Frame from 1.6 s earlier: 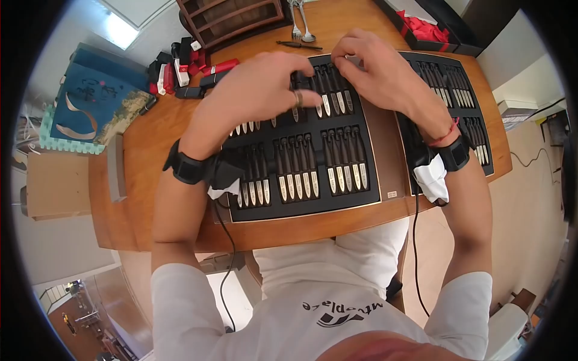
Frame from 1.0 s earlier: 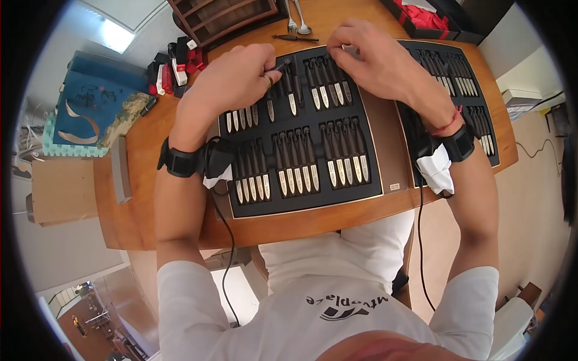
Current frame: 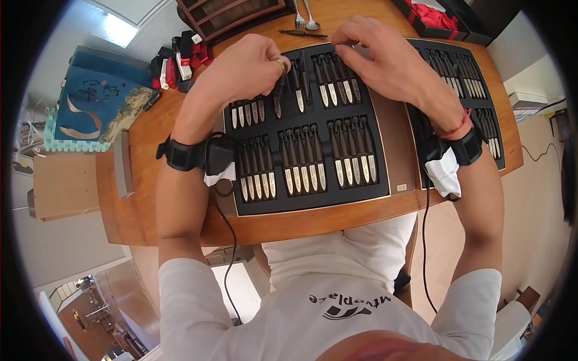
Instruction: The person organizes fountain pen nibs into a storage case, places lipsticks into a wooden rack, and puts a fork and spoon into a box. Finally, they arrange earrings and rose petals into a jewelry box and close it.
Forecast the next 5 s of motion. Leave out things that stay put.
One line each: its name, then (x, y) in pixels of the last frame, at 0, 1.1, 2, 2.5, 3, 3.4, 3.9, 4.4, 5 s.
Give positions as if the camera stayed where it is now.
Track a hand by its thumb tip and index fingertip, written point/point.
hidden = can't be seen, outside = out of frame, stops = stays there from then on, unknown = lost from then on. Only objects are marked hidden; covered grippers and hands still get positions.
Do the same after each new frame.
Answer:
dark pen nib with silver tip: (281, 87) (294, 96) stops
dark pen nib with silver tip: hidden hidden (298, 59) (299, 66) (307, 63) (311, 44) (318, 68) (314, 53) (316, 73)
left hand: (282, 61)/(276, 71) (289, 82)/(279, 78) (308, 63)/(285, 70) (305, 78)/(285, 78) (306, 71)/(301, 60) (309, 57)/(302, 47) (306, 80)/(304, 71) (307, 64)/(306, 54) (303, 76)/(308, 67)

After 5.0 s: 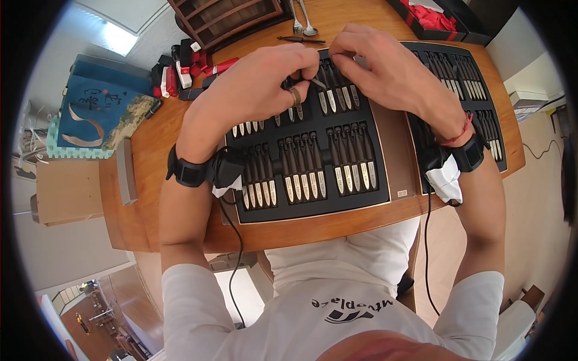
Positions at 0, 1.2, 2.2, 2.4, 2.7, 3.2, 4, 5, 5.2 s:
dark pen nib with silver tip: (313, 80) (305, 99) stops
dark pen nib with silver tip: (302, 40) (302, 40) (302, 40) (302, 40) (302, 40) (302, 40) (281, 85) (287, 100) (281, 104)
left hand: (301, 83)/(305, 74) (299, 73)/(286, 76) (278, 94)/(281, 77) (279, 113)/(279, 91) (283, 117)/(281, 100) (282, 114)/(278, 101) (249, 100)/(248, 69) (260, 109)/(272, 84) (261, 111)/(274, 88)
right hand: (340, 58)/(341, 54) (339, 63)/(340, 59) (339, 62)/(340, 56) (339, 63)/(339, 59) (334, 63)/(335, 60) (313, 39)/(323, 34) (286, 98)/(300, 97) (284, 116)/(301, 112) (280, 117)/(293, 110)

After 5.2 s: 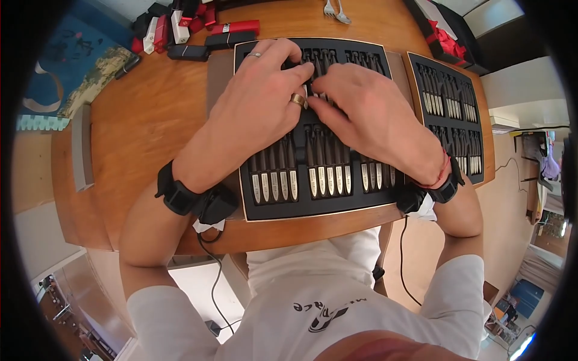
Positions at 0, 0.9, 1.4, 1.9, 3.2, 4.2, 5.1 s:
brown book-style nib storage case: (366, 128) (366, 128) (366, 128) (364, 110) (388, 111) (306, 95) (363, 87)
dark pen nib with silver tip: hidden hidden hidden hidden hidden (139, 192) (148, 136)
dark pen nib with silver tip: hidden hidden hidden hidden hidden (151, 192) (152, 127)
left hand: (288, 88)/(310, 67) (303, 89)/(310, 68) (301, 90)/(305, 81) (308, 91)/(311, 76) (266, 153)/(246, 115) (191, 170)/(227, 116) (152, 133)/(142, 131)
right hand: (319, 102)/(333, 98) (330, 113)/(343, 108) (496, 100)/(491, 99) (488, 149)/(485, 148) (523, 181)/(528, 165) (301, 235)/(300, 228) (489, 156)/(487, 148)

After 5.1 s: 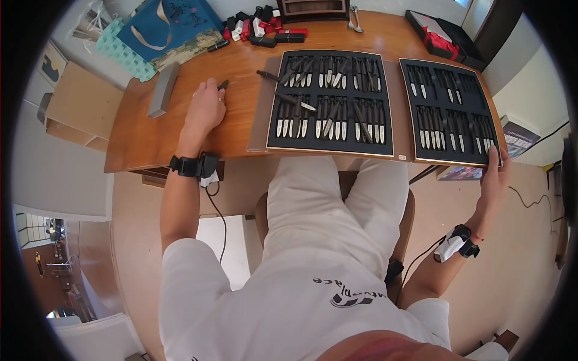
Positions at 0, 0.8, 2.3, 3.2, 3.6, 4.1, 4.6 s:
dark pen nib with silver tip: (219, 88) (255, 67) (301, 58) hidden hidden hidden hidden
dark pen nib with silver tip: (223, 87) (264, 82) (303, 66) hidden hidden hidden hidden
bunch of dark pen nibs: (334, 90) (334, 90) (349, 72) (351, 64) (350, 66) (447, 80) (452, 93)
left hand: (221, 90)/(214, 88) (259, 82)/(267, 71) (309, 72)/(287, 69) (343, 72)/(329, 59) (332, 72)/(336, 54) (433, 79)/(425, 70) (372, 73)/(372, 62)
right hand: (494, 147)/(495, 146) (384, 116)/(405, 88) (358, 67)/(374, 63) (372, 74)/(378, 57) (377, 74)/(381, 60) (457, 82)/(457, 77) (470, 85)/(475, 74)

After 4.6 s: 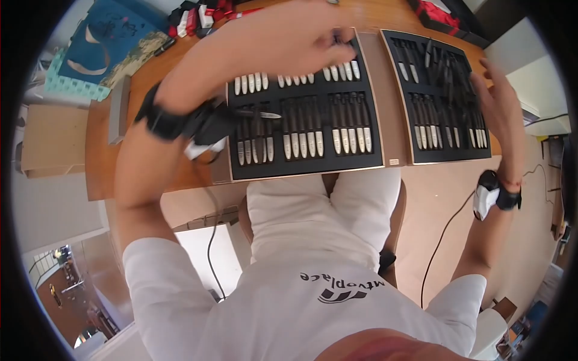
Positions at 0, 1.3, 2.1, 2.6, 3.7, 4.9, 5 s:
brown book-style nib storage case: (370, 101) (361, 103) (271, 97) stops
dark pen nib with silver tip: (256, 115) hidden hidden (297, 45) (290, 53) (289, 62) (289, 62)
dark pen nib with silver tip: hidden hidden hidden hidden (314, 59) (317, 20) (316, 19)
left hand: (346, 71)/(345, 50) (257, 130)/(253, 122) (266, 27)/(261, 34) (301, 25)/(292, 35) (291, 26)/(283, 26) (281, 53)/(277, 50) (281, 51)/(278, 48)
right hand: (474, 72)/(479, 58) (329, 174)/(346, 119) (274, 174)/(272, 147) (314, 42)/(316, 31) (330, 59)/(321, 51) (318, 16)/(323, 28) (319, 15)/(323, 27)

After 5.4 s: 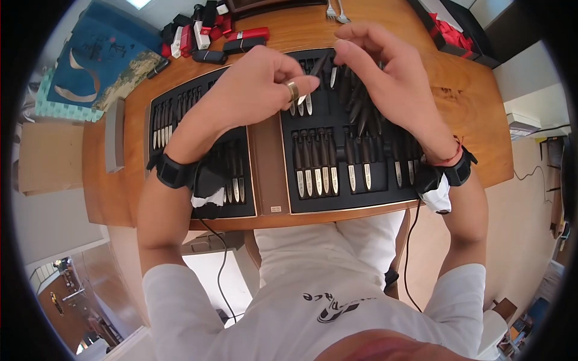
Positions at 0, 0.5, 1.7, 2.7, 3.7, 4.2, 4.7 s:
left hand: (318, 86)/(305, 94) (314, 84)/(295, 90) (319, 101)/(320, 72) (323, 101)/(321, 75) (322, 96)/(332, 64) (321, 95)/(334, 67) (319, 95)/(333, 70)
right hand: (342, 46)/(338, 43) (346, 58)/(347, 50) (341, 105)/(346, 105) (352, 78)/(370, 79) (352, 78)/(353, 75) (355, 79)/(357, 75) (350, 79)/(352, 80)

